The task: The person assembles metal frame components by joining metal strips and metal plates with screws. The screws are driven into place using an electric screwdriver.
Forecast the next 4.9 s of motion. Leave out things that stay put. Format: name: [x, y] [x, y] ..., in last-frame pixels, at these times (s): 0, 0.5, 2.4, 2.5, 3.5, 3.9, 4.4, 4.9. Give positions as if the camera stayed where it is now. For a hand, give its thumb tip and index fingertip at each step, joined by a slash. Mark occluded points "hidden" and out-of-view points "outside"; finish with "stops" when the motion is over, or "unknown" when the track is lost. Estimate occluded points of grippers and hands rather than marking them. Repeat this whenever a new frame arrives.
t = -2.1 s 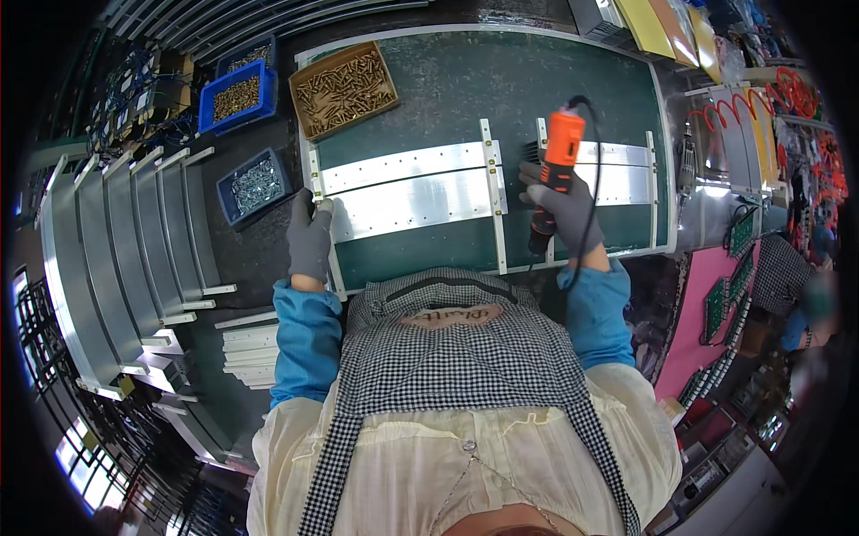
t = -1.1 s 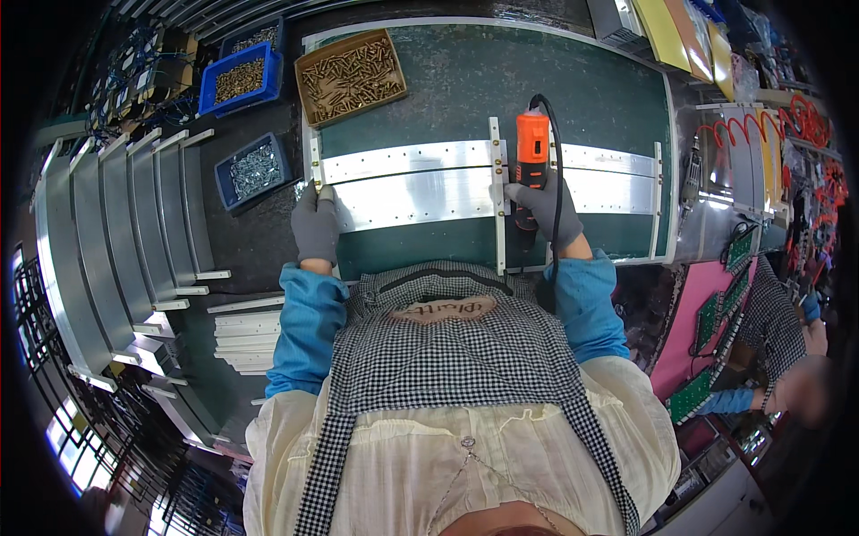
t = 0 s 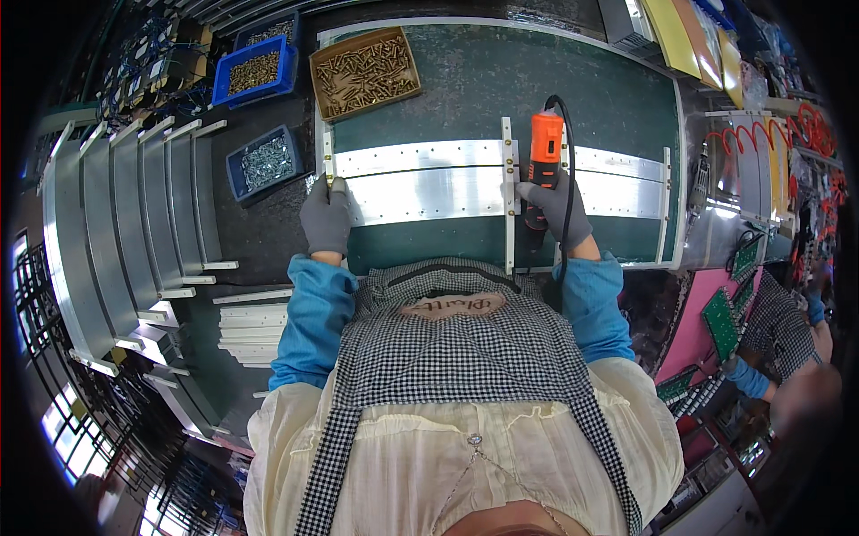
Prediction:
orange electric screwdriver: [544, 166] [542, 168] [554, 169] [596, 173] [660, 188] [646, 182] [616, 166] [640, 160]
right hand: [523, 187]/[524, 180] [522, 186]/[524, 181] [531, 189]/[531, 174] [566, 185]/[569, 159] [622, 166]/[660, 130] [598, 160]/[645, 124] [545, 155]/[590, 102] [578, 151]/[623, 96]

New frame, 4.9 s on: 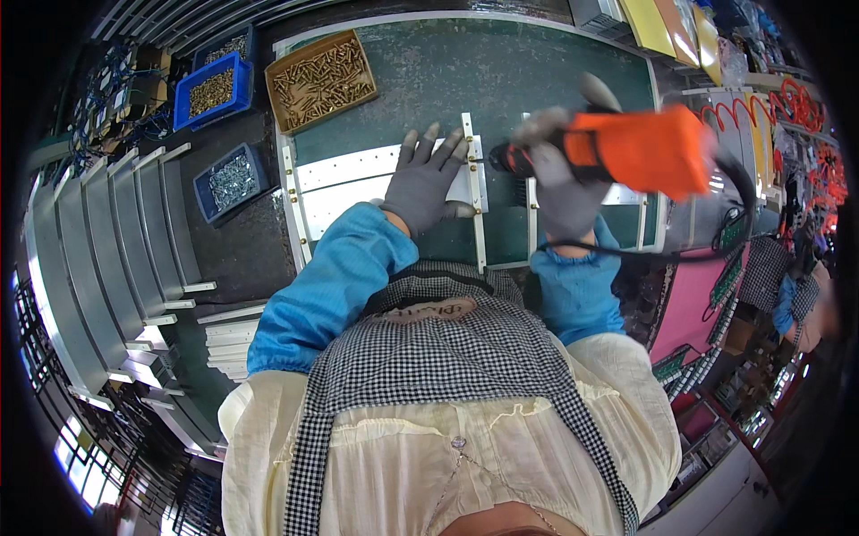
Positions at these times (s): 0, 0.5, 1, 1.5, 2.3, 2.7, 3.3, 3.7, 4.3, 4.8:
orange electric screwdriver: [607, 153] [608, 166] [586, 141] [620, 140] [583, 99] [574, 77] [613, 228] [615, 247] [610, 242] [587, 242]
right hand: [537, 148]/[586, 84] [538, 154]/[588, 101] [503, 150]/[544, 88] [557, 119]/[609, 76] [505, 104]/[548, 48] [499, 97]/[522, 76] [541, 217]/[601, 153] [545, 230]/[611, 168] [550, 228]/[609, 168] [509, 228]/[564, 167]

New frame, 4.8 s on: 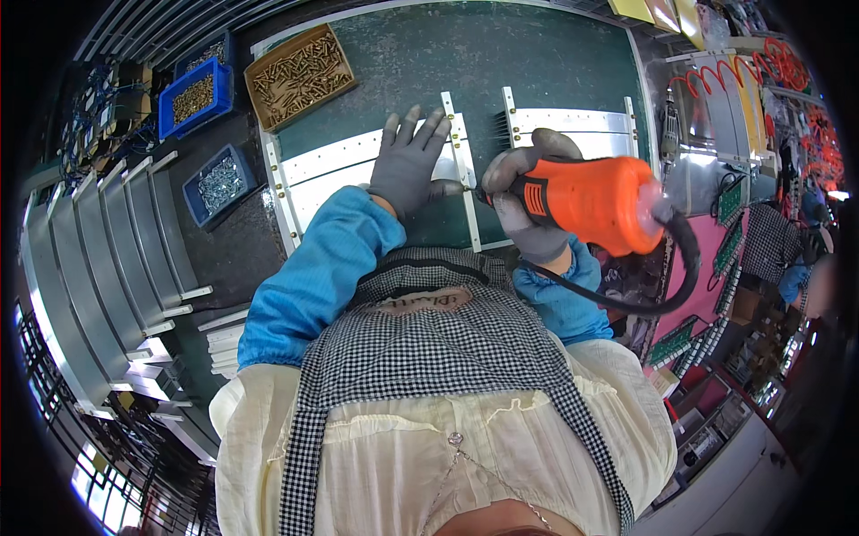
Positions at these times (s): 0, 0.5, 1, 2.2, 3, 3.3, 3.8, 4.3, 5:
orange electric screwdriver: [574, 200] [571, 174] [656, 204] [264, 110] [225, 153] [206, 150] [223, 158] [218, 160] [220, 118]
left hand: [455, 189]/[446, 120] [451, 199]/[446, 119] [275, 183]/[246, 179] [300, 187]/[294, 183] [299, 191]/[292, 182] [307, 189]/[298, 179] stops
right hand: [492, 195]/[540, 124] [497, 188]/[545, 108] [590, 208]/[704, 37] [239, 149]/[232, 68] [222, 211]/[175, 161] [210, 213]/[162, 151] [214, 206]/[184, 133] [215, 222]/[176, 163] [210, 159]/[187, 79]

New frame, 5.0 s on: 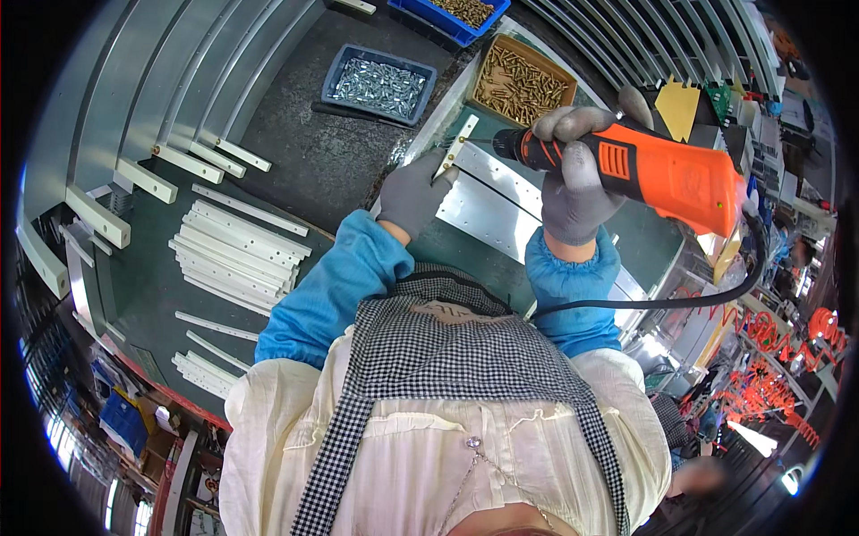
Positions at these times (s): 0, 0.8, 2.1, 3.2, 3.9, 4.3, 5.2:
orange electric screwdriver: [628, 163] [603, 135] [552, 251] [504, 299] [625, 386] [649, 401] [651, 320]
left hand: [455, 174]/[442, 154] [454, 174]/[443, 154] [433, 208]/[419, 183] [421, 202]/[420, 177] [423, 219]/[402, 181] [505, 253]/[490, 218] [582, 261]/[571, 233]
right hand: [563, 144]/[628, 87] [522, 122]/[572, 66] [476, 233]/[541, 163] [460, 307]/[518, 201] [616, 377]/[649, 354] [646, 402]/[662, 372] [645, 325]/[646, 308]

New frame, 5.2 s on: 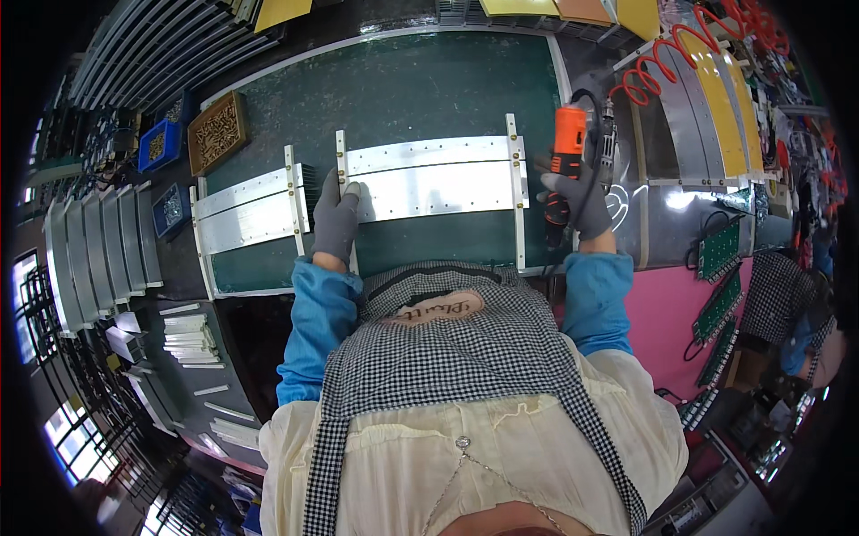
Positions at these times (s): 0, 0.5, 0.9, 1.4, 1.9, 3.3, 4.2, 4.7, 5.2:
orange electric screwdriver: [565, 163] [554, 160] [553, 160] [555, 161] [552, 162] [585, 164] [368, 83] [299, 102] [281, 101]
right hand: [549, 177]/[548, 155] [537, 178]/[536, 167] [534, 179]/[533, 166] [536, 185]/[537, 156] [535, 179]/[534, 167] [566, 178]/[571, 148] [325, 119]/[332, 51] [279, 165]/[271, 131] [269, 168]/[254, 126]

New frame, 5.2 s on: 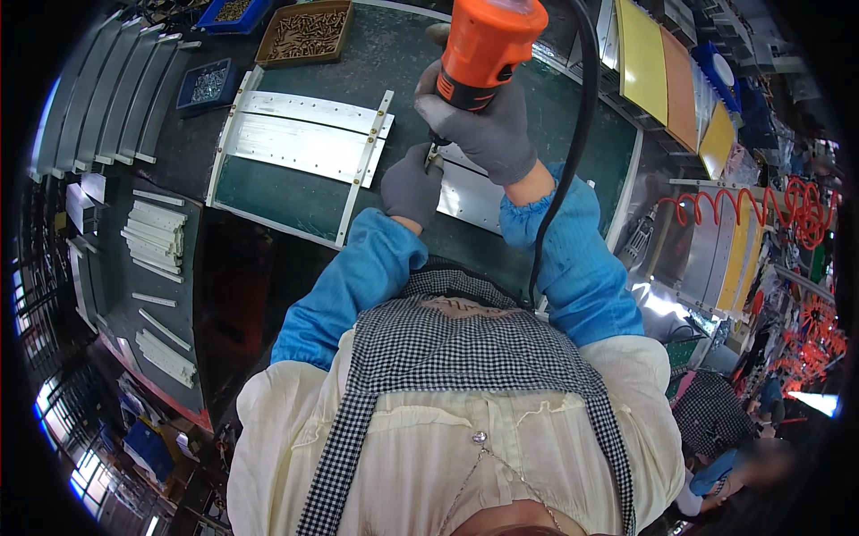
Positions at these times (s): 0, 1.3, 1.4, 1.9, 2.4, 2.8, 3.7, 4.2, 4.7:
orange electric screwdriver: [476, 60] [422, 93] [464, 68] [468, 75] [654, 203] [718, 275] [606, 232] stops
left hand: [437, 161]/[428, 149] [439, 161]/[430, 157] [439, 161]/[430, 156] [439, 164]/[428, 152] [433, 197]/[410, 163] [425, 203]/[409, 165] [426, 175]/[412, 152] [427, 178]/[415, 155] [462, 179]/[458, 138]
right hand: [418, 112]/[423, 60] [404, 145]/[414, 89] [408, 130]/[414, 83] [417, 135]/[422, 78] [635, 200]/[661, 138] [713, 262]/[739, 237] [590, 241]/[589, 224] [588, 249]/[586, 226] [587, 249]/[585, 226]

